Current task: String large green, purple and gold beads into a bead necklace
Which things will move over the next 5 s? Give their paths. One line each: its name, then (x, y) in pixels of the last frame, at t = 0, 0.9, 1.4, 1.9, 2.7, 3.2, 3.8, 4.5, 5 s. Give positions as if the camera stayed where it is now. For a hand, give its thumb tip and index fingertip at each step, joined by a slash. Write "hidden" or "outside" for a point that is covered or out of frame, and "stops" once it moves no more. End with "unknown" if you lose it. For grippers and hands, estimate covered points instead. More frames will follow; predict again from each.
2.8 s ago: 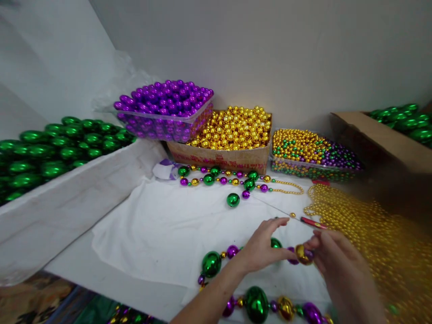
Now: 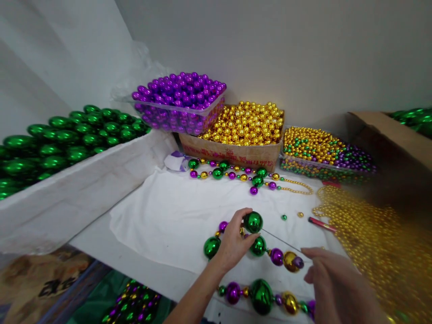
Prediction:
long thin beading needle: (281, 240) (261, 234) (286, 206) (262, 209) (266, 213) (260, 209) (313, 199) (357, 248) (370, 256)
unfinished green, purple and gold bead necklace: (257, 274) (257, 274) (257, 274) (257, 274) (257, 274) (257, 274) (257, 274) (257, 262) (254, 263)
large green bead: (253, 222) (253, 226) (306, 225) (283, 221) (292, 242) (288, 235) (299, 244) (304, 244) (303, 247)
left hand: (255, 234)/(252, 211) (259, 238)/(254, 215) (288, 246)/(306, 226) (273, 211)/(274, 213) (277, 215)/(276, 220) (278, 214)/(279, 219) (312, 257)/(313, 233) (311, 259)/(317, 239) (310, 258)/(315, 244)
right hand: (315, 266)/(310, 260) (272, 254)/(264, 244) (313, 240)/(307, 239) (292, 228)/(290, 231) (291, 237)/(285, 234) (300, 237)/(296, 241) (319, 232)/(314, 234) (369, 242)/(373, 246) (388, 251)/(390, 256)

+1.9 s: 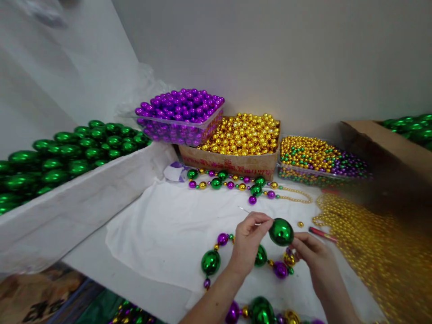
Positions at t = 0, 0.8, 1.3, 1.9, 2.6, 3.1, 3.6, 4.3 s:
long thin beading needle: (260, 220) (265, 224) (258, 220) (310, 208) (357, 260) (373, 268) (346, 242) (338, 232)
unfinished green, purple and gold bead necklace: (250, 279) (250, 279) (250, 279) (250, 279) (258, 278) (255, 279) (260, 286) (260, 286)
large green bead: (281, 232) (292, 256) (287, 248) (299, 257) (305, 257) (305, 261) (302, 274) (302, 274)
small gold bead: (300, 224) (300, 224) (300, 224) (300, 224) (300, 224) (300, 224) (291, 223) (276, 221)
left hand: (270, 222)/(272, 224) (276, 226)/(275, 231) (276, 225)/(278, 230) (313, 270)/(313, 245) (313, 273)/(318, 251) (313, 273)/(317, 256) (308, 233)/(309, 230) (280, 227)/(279, 220)
right hand: (291, 239)/(289, 243) (291, 249)/(286, 246) (299, 249)/(296, 253) (317, 243)/(313, 246) (369, 253)/(373, 257) (391, 263)/(393, 268) (363, 260)/(360, 261) (357, 258)/(351, 257)

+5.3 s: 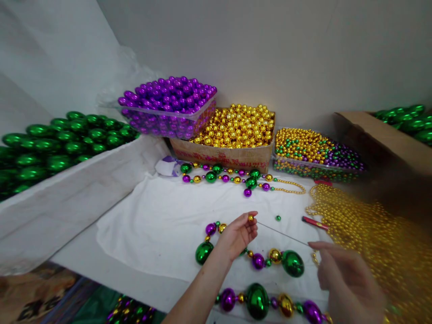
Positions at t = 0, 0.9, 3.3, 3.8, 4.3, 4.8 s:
long thin beading needle: (283, 234) (271, 230) (300, 228) (303, 210) (301, 238) (300, 237)
medium purple bead: (248, 193) (248, 193) (246, 193) (273, 230) (260, 230) (261, 226)
left hand: (249, 216)/(255, 213) (258, 217)/(259, 221) (255, 195)/(251, 193) (274, 227)/(276, 221) (257, 229)/(260, 225) (257, 225)/(262, 223)
right hand: (321, 250)/(322, 255) (296, 242)/(293, 244) (359, 247)/(354, 248) (354, 236)/(352, 241) (353, 254)/(341, 250) (351, 255)/(344, 250)

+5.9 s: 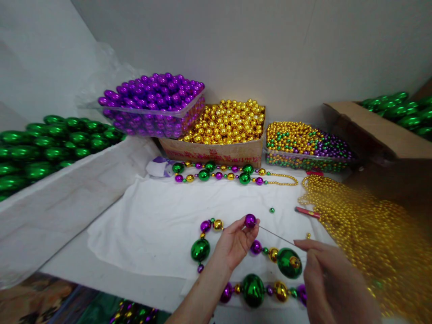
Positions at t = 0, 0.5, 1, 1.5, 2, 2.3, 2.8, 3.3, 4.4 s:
long thin beading needle: (277, 236) (271, 234) (264, 225) (249, 193) (272, 194) (263, 195) (263, 197) (298, 186) (296, 202)
medium purple bead: (250, 221) (250, 222) (253, 220) (275, 206) (287, 219) (278, 226) (283, 229) (289, 226) (308, 257)
left hand: (246, 220)/(249, 218) (248, 220)/(251, 219) (251, 219)/(255, 216) (267, 191)/(275, 192) (286, 199)/(292, 199) (277, 199)/(284, 202) (276, 204)/(280, 197) (296, 228)/(298, 220) (271, 204)/(272, 207)
right hand: (307, 259)/(298, 252) (286, 253)/(278, 246) (280, 239)/(271, 233) (291, 210)/(284, 202) (287, 220)/(283, 211) (282, 220)/(280, 224) (288, 219)/(288, 222) (305, 205)/(306, 205) (330, 228)/(331, 239)

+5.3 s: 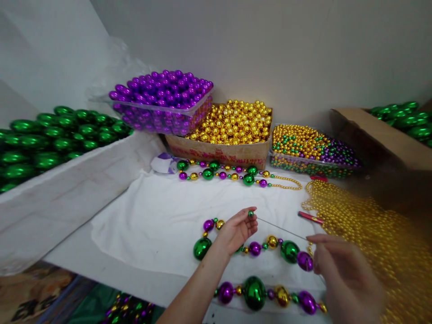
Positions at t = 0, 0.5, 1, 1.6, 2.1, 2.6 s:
long thin beading needle: (282, 229) (275, 230) (265, 217) (288, 181) (284, 178) (294, 174)
unfinished green, purple and gold bead necklace: (253, 270) (253, 270) (253, 270) (256, 264) (255, 264) (255, 261)
medium purple bead: (305, 261) (305, 261) (305, 261) (293, 221) (286, 220) (281, 231)
small green bead: (250, 213) (251, 214) (257, 210) (298, 199) (286, 216) hidden
left hand: (249, 213)/(254, 209) (250, 214)/(253, 209) (257, 209)/(257, 209) (298, 189)/(295, 196) (295, 191)/(291, 198) (294, 211)/(296, 213)
right hand: (318, 246)/(319, 253) (298, 253)/(293, 252) (281, 233)/(275, 232) (302, 204)/(297, 196) (292, 203)/(292, 208) (301, 187)/(298, 189)

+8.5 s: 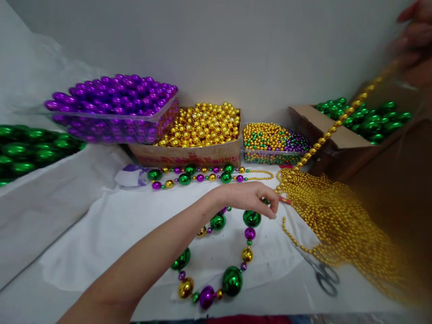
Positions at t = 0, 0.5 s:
unfinished green, purple and gold bead necklace: (217, 254) (191, 272)
left hand: (273, 222)/(271, 221) (250, 219)/(247, 217)

